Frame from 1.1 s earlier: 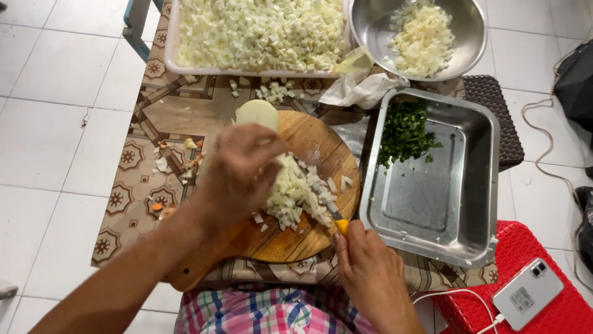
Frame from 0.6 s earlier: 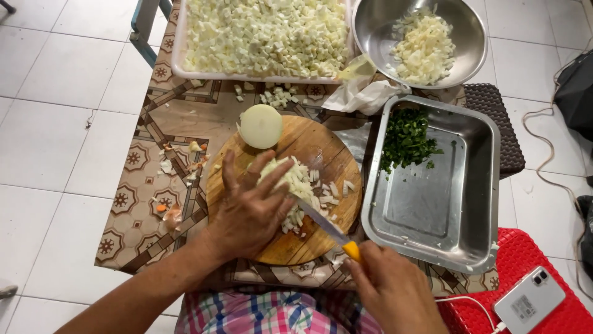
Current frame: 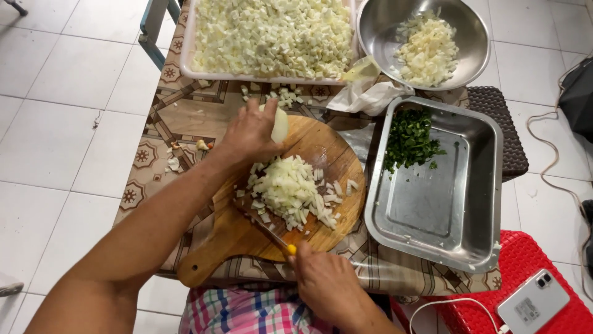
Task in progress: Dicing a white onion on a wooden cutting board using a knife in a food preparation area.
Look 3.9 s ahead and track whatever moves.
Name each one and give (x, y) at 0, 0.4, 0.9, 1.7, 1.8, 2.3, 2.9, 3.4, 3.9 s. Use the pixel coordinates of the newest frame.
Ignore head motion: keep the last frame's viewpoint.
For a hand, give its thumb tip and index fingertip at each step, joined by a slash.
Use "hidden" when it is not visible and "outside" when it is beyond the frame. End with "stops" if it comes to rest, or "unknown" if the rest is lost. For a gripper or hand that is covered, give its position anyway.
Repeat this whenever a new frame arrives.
knife with yellow handle: (277, 239) (304, 206) (292, 214) (320, 198) (322, 217) (321, 215) (311, 224) (311, 224) (315, 222)
peeled white onion half: (271, 124) (296, 130) (279, 100) (249, 214) (247, 216) (252, 215) (262, 212) (265, 211) (272, 205)
small pile of diced onion: (289, 188) (308, 180) (309, 171) stops
left hand: (290, 150)/(276, 109) (317, 150)/(291, 112) (301, 117)/(278, 88) (271, 235)/(242, 192) (262, 237)/(242, 196) (265, 239)/(253, 191) (275, 236)/(256, 185) (275, 212)/(270, 194) (292, 191)/(289, 187)
right hand: (295, 261)/(304, 270) (309, 227)/(319, 236) (294, 237)/(301, 247) (330, 228)/(340, 239) (331, 244)/(340, 256) (330, 243)/(340, 254) (314, 255)/(322, 262) (317, 252)/(327, 257) (321, 248)/(323, 261)

